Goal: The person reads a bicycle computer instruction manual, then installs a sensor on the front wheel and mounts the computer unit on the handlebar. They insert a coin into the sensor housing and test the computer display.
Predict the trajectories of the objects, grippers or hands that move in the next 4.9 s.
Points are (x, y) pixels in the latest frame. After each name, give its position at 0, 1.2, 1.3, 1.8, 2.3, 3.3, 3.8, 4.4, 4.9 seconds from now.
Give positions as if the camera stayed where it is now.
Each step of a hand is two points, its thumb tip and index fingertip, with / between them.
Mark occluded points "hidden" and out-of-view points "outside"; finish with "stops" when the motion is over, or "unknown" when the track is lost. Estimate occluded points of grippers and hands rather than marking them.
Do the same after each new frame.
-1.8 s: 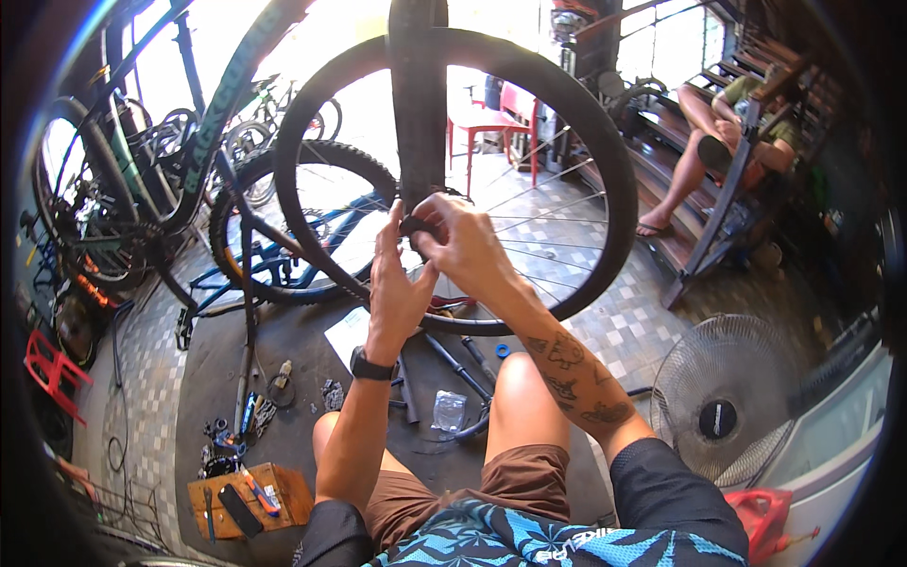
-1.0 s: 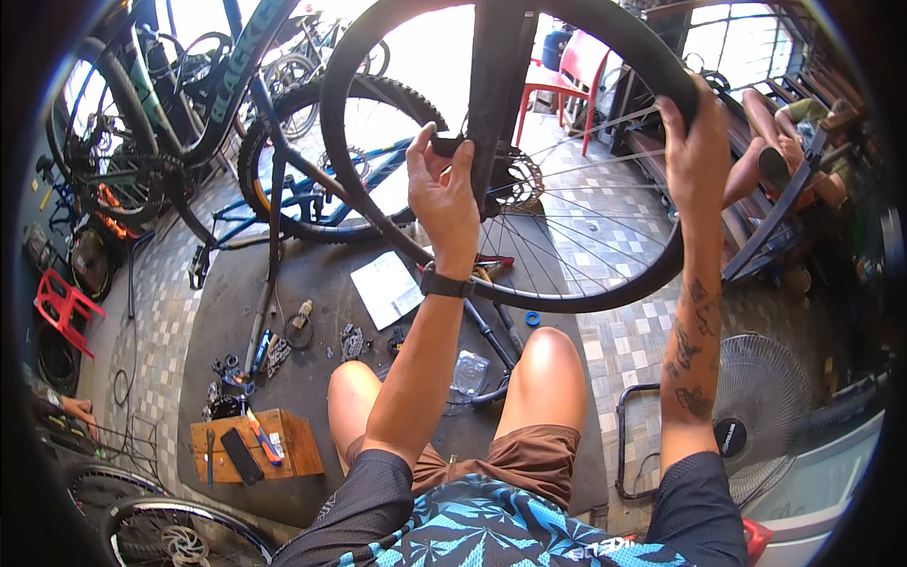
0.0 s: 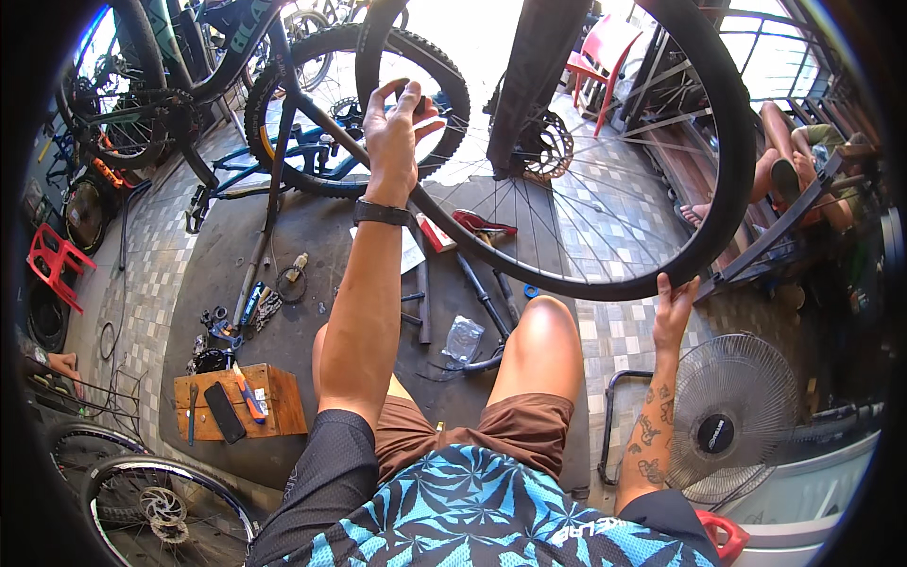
small black wheel sensor: (411, 98) (434, 120) (430, 116) (435, 105) (435, 106) (466, 110) (491, 109) (490, 113) (485, 114)
black bicycle front wheel with disc rotor: (546, 139) (547, 136) (549, 137) (548, 137) (547, 140) (556, 137) (565, 124) (564, 132) (559, 137)
left hand: (419, 93)/(406, 82) (429, 112)/(436, 105) (429, 113)/(437, 104) (449, 95)/(451, 98) (452, 95)/(452, 101) (484, 99)/(469, 107) (497, 87)/(487, 118) (494, 97)/(483, 125) (486, 98)/(486, 125)
right hand: (663, 275)/(677, 266) (679, 271)/(699, 256) (686, 266)/(702, 253) (681, 269)/(692, 258) (679, 271)/(691, 259) (644, 296)/(657, 279) (640, 296)/(648, 287) (734, 217)/(745, 205) (709, 248)/(715, 235)

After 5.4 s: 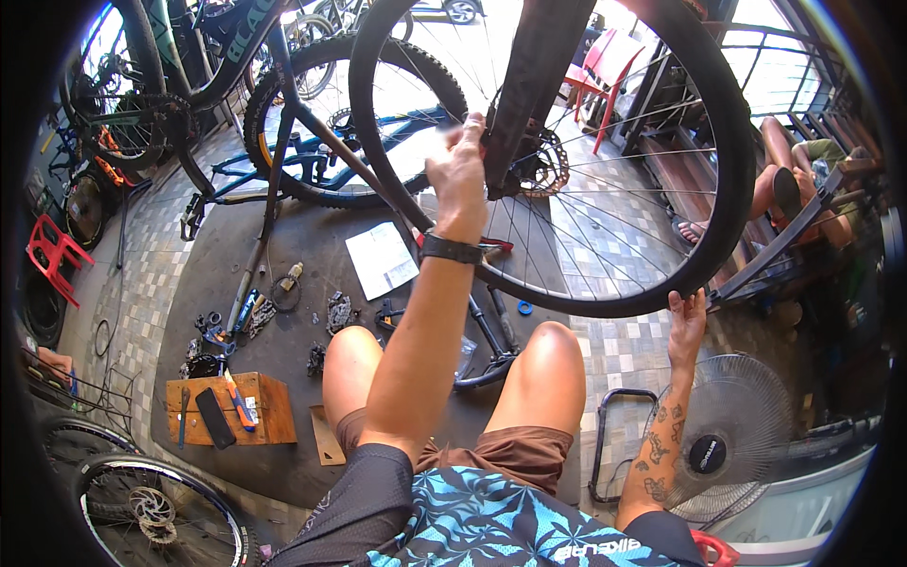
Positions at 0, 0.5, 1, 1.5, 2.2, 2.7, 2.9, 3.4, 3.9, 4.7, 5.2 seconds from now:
small black wheel sensor: (478, 130) (468, 126) (477, 124) (445, 145) hidden hidden hidden hidden hidden (445, 180) (454, 179)
black bicycle front wheel with disc rotor: (546, 153) (549, 156) (548, 147) (571, 126) (530, 170) (578, 113) (576, 151) (478, 215) (583, 193) (630, 81) (563, 229)
left hand: (473, 114)/(470, 130) (474, 131)/(461, 123) (480, 129)/(468, 118) (452, 153)/(444, 141) (429, 163)/(426, 154) (447, 196)/(434, 190) (449, 189)/(440, 184) (469, 177)/(446, 177) (453, 202)/(433, 197) (475, 186)/(445, 180) (475, 183)/(457, 176)
right hand: (675, 291)/(680, 283) (717, 263)/(721, 253) (674, 301)/(684, 284) (698, 247)/(710, 223) (652, 324)/(663, 296) (699, 204)/(700, 169) (699, 244)/(699, 212) (665, 341)/(664, 310) (706, 275)/(696, 229) (658, 101)/(647, 87) (713, 350)/(707, 284)

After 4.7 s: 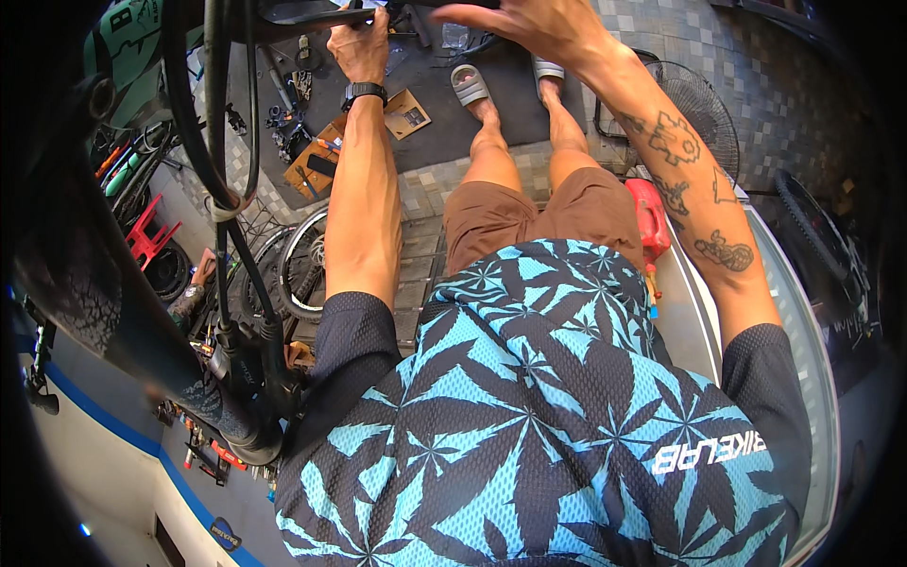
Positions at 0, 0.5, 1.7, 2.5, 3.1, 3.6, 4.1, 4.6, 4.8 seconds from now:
small black wheel sensor: (360, 17) (365, 17) hidden hidden hidden (391, 8) outside stops
black bicycle front wheel with disc rotor: (425, 4) (463, 11) outside outside (478, 1) outside outside outside outside
left hand: (382, 10)/(360, 11) (381, 11)/(366, 10) (398, 18)/(375, 21) (422, 15)/(392, 14) (398, 21)/(363, 17) (414, 9)/(370, 1) (422, 6)/outside (428, 15)/(383, 2) (429, 17)/(385, 3)
right hand: (457, 11)/outside (602, 101)/(624, 40) (539, 104)/outside unknown

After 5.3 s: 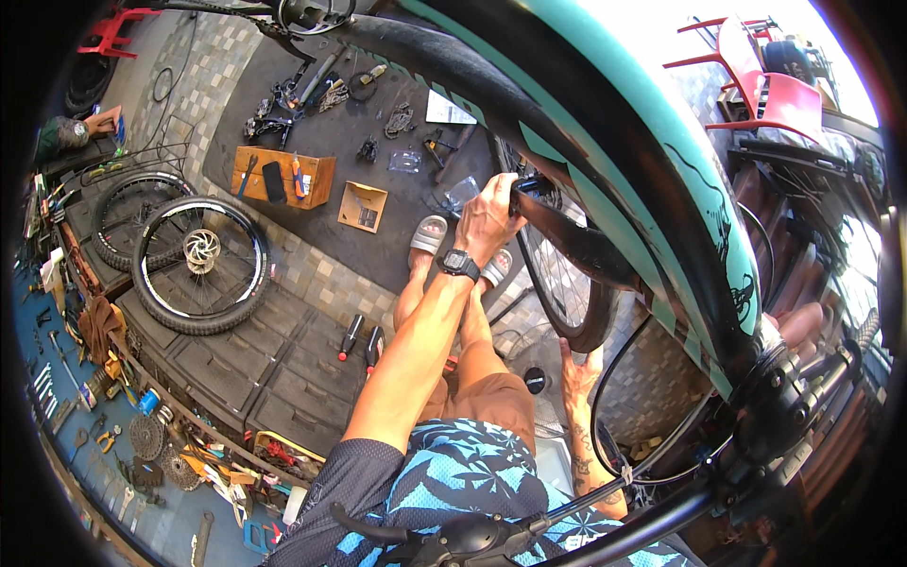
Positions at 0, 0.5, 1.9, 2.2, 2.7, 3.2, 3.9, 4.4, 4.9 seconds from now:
small black wheel sensor: (523, 186) hidden (483, 164) (485, 166) hidden hidden (247, 267) (266, 268) (270, 258)
black bicycle front wheel with disc rotor: (557, 238) (545, 206) (553, 260) (554, 259) (535, 228) (516, 199) (514, 188) stops
left hand: (516, 216)/(513, 177) (509, 209)/(502, 199) (499, 175)/(488, 148) (502, 179)/(490, 157) (485, 191)/(472, 176) (383, 251)/(376, 249) (247, 267)/(253, 261) (257, 266)/(269, 257) (264, 253)/(274, 243)
right hand: (562, 352)/(591, 329) (568, 343)/(591, 324) (571, 328)/(592, 313) (572, 329)/(593, 315) (558, 329)/(588, 309) (577, 303)/(602, 281) (595, 297)/(607, 281) (594, 292)/(608, 277) (588, 301)/(607, 280)

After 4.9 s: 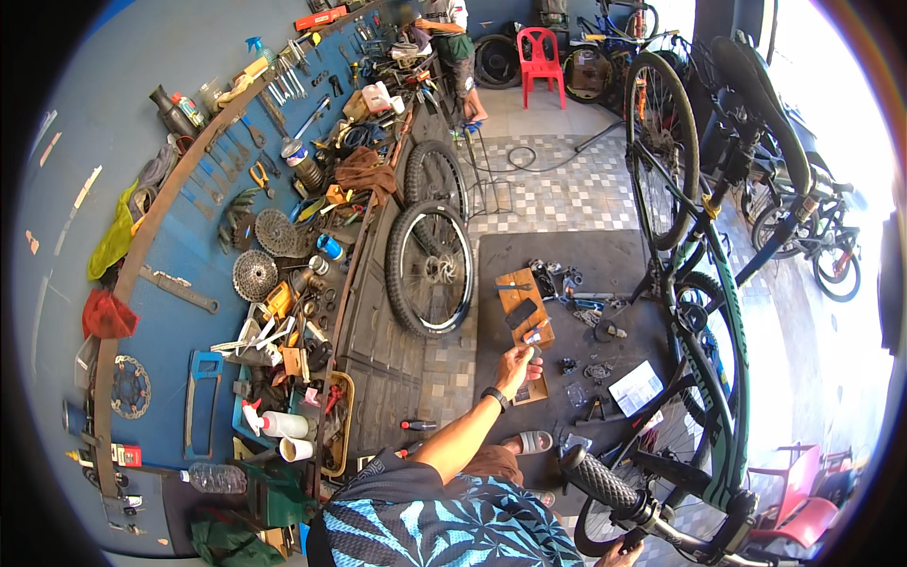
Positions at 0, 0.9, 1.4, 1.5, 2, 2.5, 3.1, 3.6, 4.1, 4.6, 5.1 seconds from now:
small black wheel sensor: (524, 350) (510, 145) (561, 239) (564, 308) hidden hidden hidden hidden hidden (669, 435) (658, 456)
black bicycle front wheel with disc rotor: (648, 454) (651, 458) (650, 466) (648, 467) (656, 469) (649, 466) (647, 469) (651, 464) (647, 466) (667, 477) (665, 473)
left hand: (530, 346)/(533, 349) (488, 148)/(513, 142) (551, 237)/(562, 241) (563, 310)/(568, 312) (592, 474)/(592, 479) (619, 468)/(620, 470) (617, 467)/(619, 469) (615, 487)/(618, 490) (614, 438)/(617, 439) (670, 438)/(668, 436) (665, 456)/(662, 455)
right hand: (620, 539)/(637, 538) (620, 537)/(631, 535) (606, 543)/(622, 541) (601, 543)/(620, 540) (603, 537)/(637, 532) (605, 534)/(622, 529) (605, 528)/(623, 525) (611, 525)/(631, 521) (632, 505)/(654, 504) (651, 519)/(666, 517) (653, 523)/(663, 522)

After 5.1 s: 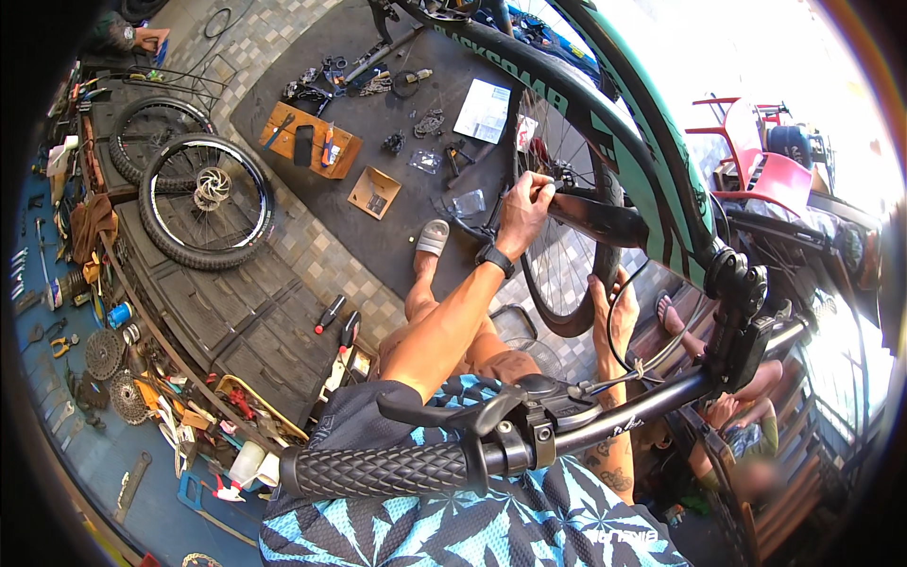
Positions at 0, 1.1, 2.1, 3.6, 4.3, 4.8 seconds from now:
black bicycle front wheel with disc rotor: (564, 206) (569, 214) (550, 222) (544, 171) stops
left hand: (549, 185)/(546, 183) (554, 220)/(553, 182) (554, 222)/(553, 183) (523, 209)/(521, 178) (531, 211)/(528, 178) (530, 214)/(527, 181)
right hand: (592, 279)/(606, 267) (583, 301)/(598, 289) (579, 304)/(595, 289) (671, 395)/(712, 367) (661, 367)/(746, 294) (658, 383)/(736, 284)

